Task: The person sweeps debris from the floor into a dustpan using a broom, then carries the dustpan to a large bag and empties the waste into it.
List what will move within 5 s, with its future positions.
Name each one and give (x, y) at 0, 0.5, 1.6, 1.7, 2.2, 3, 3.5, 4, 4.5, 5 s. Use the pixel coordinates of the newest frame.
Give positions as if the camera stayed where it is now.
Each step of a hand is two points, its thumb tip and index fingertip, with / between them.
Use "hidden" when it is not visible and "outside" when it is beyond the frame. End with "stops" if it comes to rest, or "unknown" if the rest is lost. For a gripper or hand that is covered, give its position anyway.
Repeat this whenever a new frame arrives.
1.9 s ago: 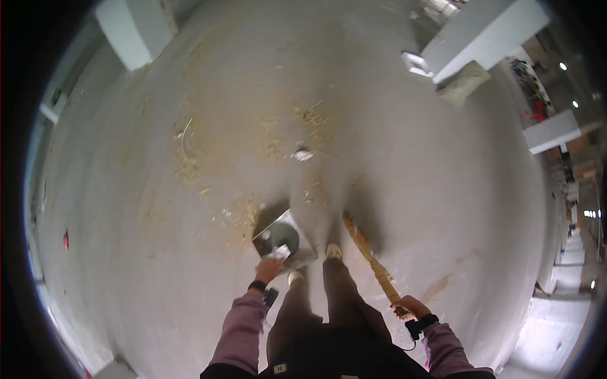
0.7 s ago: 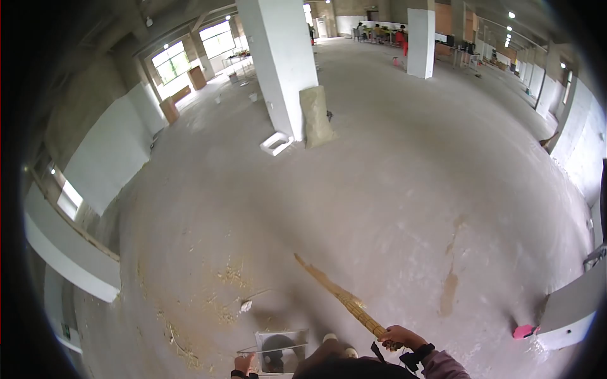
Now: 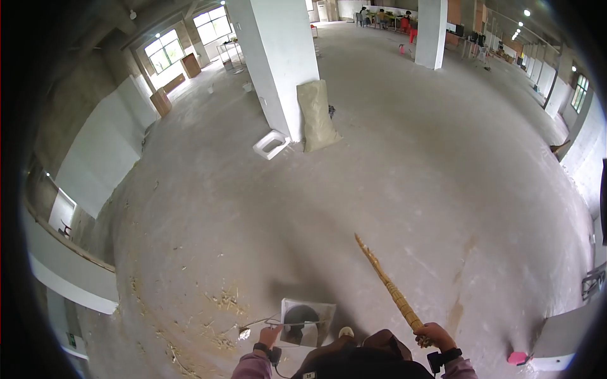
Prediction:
straw broom: (391, 287) (392, 221) (346, 124) (344, 123) (325, 107) (293, 99) (288, 92) (291, 87) stops
metal dustpan with long wire handle: (305, 322) (308, 268) (314, 174) (312, 167) (314, 149) (299, 134) (292, 110) (304, 97) (303, 76) (304, 55)
left hand: (281, 326)/(277, 336) (286, 277)/(281, 285) (297, 182)/(298, 190) (299, 177)/(299, 184) (304, 155)/(306, 160) (298, 137)/(303, 140) (294, 109)/(298, 110) (303, 97)/(304, 98) (306, 72)/(306, 71) (299, 40)/(301, 40)
right hand: (416, 332)/(417, 336) (423, 248)/(425, 254) (368, 124)/(371, 127) (364, 122)/(367, 125) (337, 102)/(342, 106) (296, 89)/(296, 92) (286, 83)/(287, 86) (295, 82)/(295, 84) (316, 83)/(312, 83) (317, 80)/(312, 80)

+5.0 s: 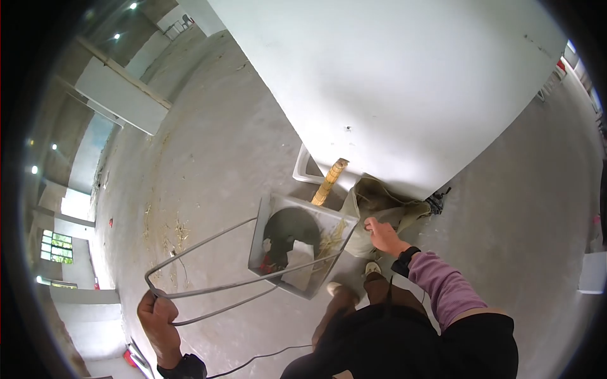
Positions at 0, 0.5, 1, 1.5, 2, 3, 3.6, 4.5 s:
metal dustpan with long wire handle: (300, 244) (207, 341) (216, 284) (232, 211) (275, 195) (292, 187) (287, 210) (290, 214)
large green woven sack: (381, 210) (381, 216) (361, 209) (343, 210) (337, 212) (324, 215) (330, 217) (331, 212)
right hand: (374, 233)/(368, 222) (386, 280)/(383, 269) (408, 230)/(418, 226) (374, 212)/(379, 207) (365, 209)/(370, 211) (357, 219)/(359, 220) (365, 223)/(365, 225) (377, 212)/(378, 210)

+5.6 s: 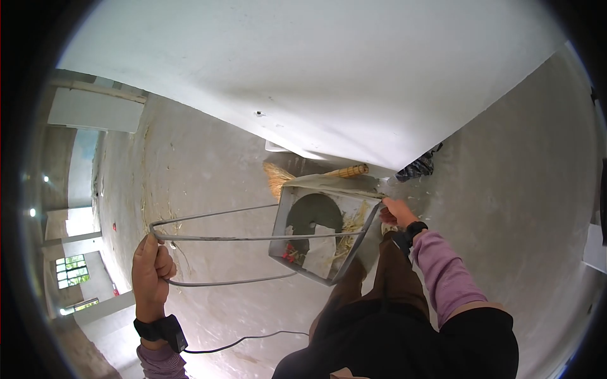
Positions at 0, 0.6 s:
right hand: (384, 200)/(382, 211) (392, 214)/(394, 217)

